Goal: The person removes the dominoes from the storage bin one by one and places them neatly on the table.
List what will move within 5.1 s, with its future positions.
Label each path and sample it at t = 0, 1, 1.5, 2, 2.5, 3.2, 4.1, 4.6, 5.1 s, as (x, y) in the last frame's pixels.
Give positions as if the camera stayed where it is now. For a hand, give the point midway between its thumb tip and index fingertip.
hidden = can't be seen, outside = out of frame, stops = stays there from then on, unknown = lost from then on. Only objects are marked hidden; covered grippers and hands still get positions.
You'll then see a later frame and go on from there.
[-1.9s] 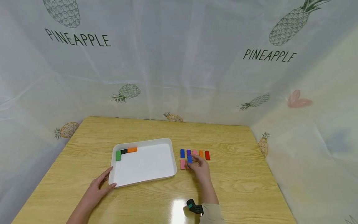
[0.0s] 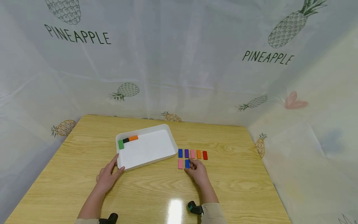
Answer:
green domino: (121, 144) (121, 144) (121, 144) (121, 144) (121, 144) (121, 144) (121, 144) (121, 144) (118, 135)
right hand: (187, 166) (187, 166) (187, 166) (187, 164) (167, 157) (142, 147) (125, 150) (122, 149) (119, 147)

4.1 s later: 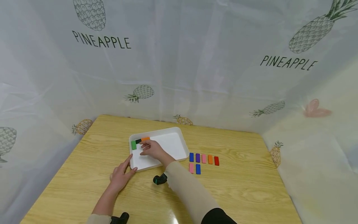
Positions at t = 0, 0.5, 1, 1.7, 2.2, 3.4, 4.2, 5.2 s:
green domino: (134, 145) (134, 145) (134, 145) (138, 147) (145, 148) (192, 152) (208, 160) (206, 168)
right hand: (138, 150) (135, 149) (133, 147) (136, 149) (143, 149) (191, 153) (208, 161) (206, 171)

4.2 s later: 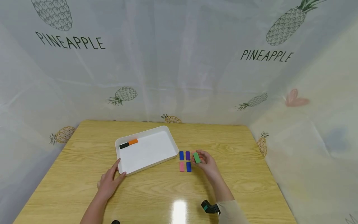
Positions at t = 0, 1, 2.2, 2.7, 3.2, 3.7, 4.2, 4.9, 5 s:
green domino: (197, 158) (195, 166) stops
right hand: (197, 159) (196, 168) (196, 169) (194, 166) (170, 166) (150, 158) (134, 152) (124, 152) (123, 152)

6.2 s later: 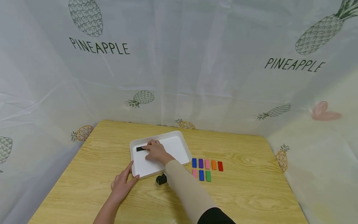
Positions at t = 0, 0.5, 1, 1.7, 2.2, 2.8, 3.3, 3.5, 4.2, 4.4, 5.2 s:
black domino: (141, 149) (148, 154) (156, 157) (165, 160) (166, 162) (170, 161) (176, 159) (178, 159) (192, 164) (195, 167) (210, 174)
orange domino: hidden (156, 152) hidden hidden hidden (172, 152) stops
right hand: (142, 154) (150, 158) (158, 162) (165, 164) (165, 165) (169, 165) (175, 162) (177, 162) (190, 168) (194, 169) (211, 175)

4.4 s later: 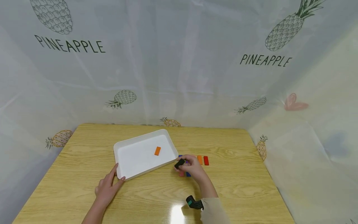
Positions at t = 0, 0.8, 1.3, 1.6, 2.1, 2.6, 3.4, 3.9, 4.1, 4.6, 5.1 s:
black domino: (180, 164) (194, 169) (203, 169) (204, 169) (203, 171) stops
right hand: (179, 166) (196, 171) (203, 171) (204, 172) (203, 173) stops

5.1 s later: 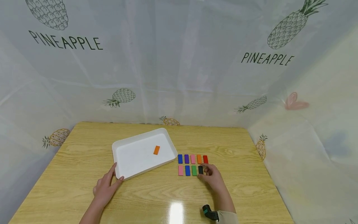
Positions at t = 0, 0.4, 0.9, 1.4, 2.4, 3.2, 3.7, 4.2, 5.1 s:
right hand: (200, 172) (195, 164) (175, 161) (161, 154) (152, 153) (153, 156) (153, 158) (153, 158) (154, 154)

